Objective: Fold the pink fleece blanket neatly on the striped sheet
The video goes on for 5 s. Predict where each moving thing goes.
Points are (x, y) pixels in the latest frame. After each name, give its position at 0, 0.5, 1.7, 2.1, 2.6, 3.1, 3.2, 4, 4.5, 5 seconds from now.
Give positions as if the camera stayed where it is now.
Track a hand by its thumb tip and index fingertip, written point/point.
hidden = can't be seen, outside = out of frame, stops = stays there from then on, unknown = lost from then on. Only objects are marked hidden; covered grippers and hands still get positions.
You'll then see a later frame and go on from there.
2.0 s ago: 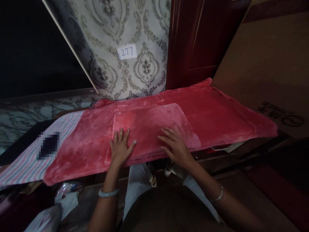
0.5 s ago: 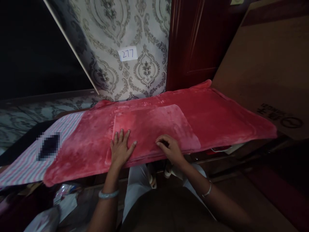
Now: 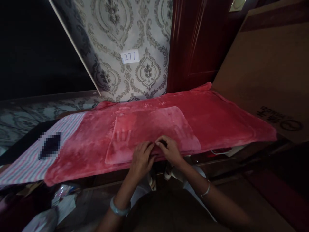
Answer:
left hand: (153, 154)/(154, 145) (151, 150)/(154, 148) (156, 158)/(158, 164) (157, 151)/(160, 156) (158, 154)/(160, 161) (144, 144)/(142, 134) (142, 144)/(139, 134) (121, 131)/(117, 124) (131, 120)/(127, 115) (131, 122)/(127, 117)
right hand: (157, 143)/(156, 145) (154, 144)/(153, 146) (181, 155)/(177, 157) (150, 137)/(145, 130) (149, 138)/(145, 130) (153, 141)/(151, 130) (158, 143)/(157, 131) (175, 123)/(174, 116) (166, 117)/(166, 111) (169, 119)/(169, 113)

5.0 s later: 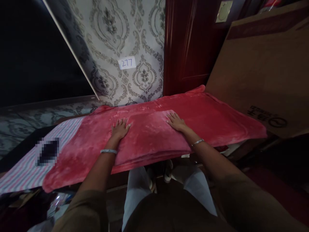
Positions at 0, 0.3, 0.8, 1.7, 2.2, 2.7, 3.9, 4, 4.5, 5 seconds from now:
left hand: (130, 125)/(126, 120) (143, 141)/(142, 131) (127, 157)/(125, 145) (112, 154)/(114, 147) (93, 96)/(92, 92) (122, 118)/(119, 121) (139, 123)/(137, 119) (136, 122)/(134, 119) (146, 132)/(145, 125) (145, 132)/(145, 125)
right hand: (167, 121)/(167, 115) (161, 136)/(158, 127) (172, 145)/(168, 134) (190, 143)/(183, 133) (187, 89)/(186, 83) (173, 113)/(172, 117) (163, 120)/(164, 114) (168, 120)/(167, 114) (160, 139)/(158, 134) (165, 131)/(164, 134)

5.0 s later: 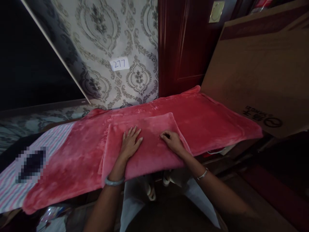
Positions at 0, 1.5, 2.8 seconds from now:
left hand: (141, 138)/(140, 130) (141, 138)/(139, 129) (122, 126)/(125, 126)
right hand: (162, 136)/(160, 139) (155, 128)/(154, 120) (157, 130)/(156, 123)

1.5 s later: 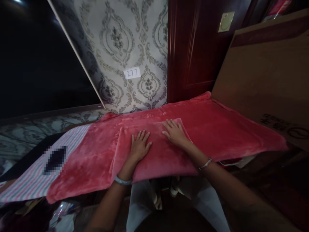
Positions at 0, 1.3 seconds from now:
left hand: (149, 142)/(148, 133) (132, 129)/(135, 129)

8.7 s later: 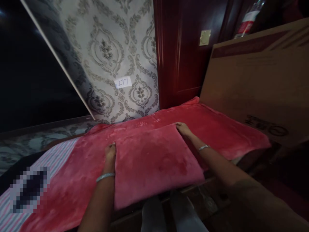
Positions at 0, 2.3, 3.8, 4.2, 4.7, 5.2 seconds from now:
folded pink fleece blanket: (152, 162) (145, 147) stops
right hand: (174, 126)/(171, 126) (180, 133)/(180, 133) (191, 155)/(192, 155) (190, 154)/(189, 151) (184, 148)/(183, 144) (186, 158)/(190, 160)

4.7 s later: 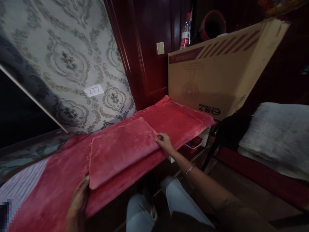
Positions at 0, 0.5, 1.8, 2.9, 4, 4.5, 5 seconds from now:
right hand: (156, 140)/(155, 137) (159, 147)/(162, 148) (162, 147)/(165, 148) (160, 142)/(165, 146) (159, 143)/(161, 142) (160, 142)/(163, 143) (159, 146)/(161, 142)

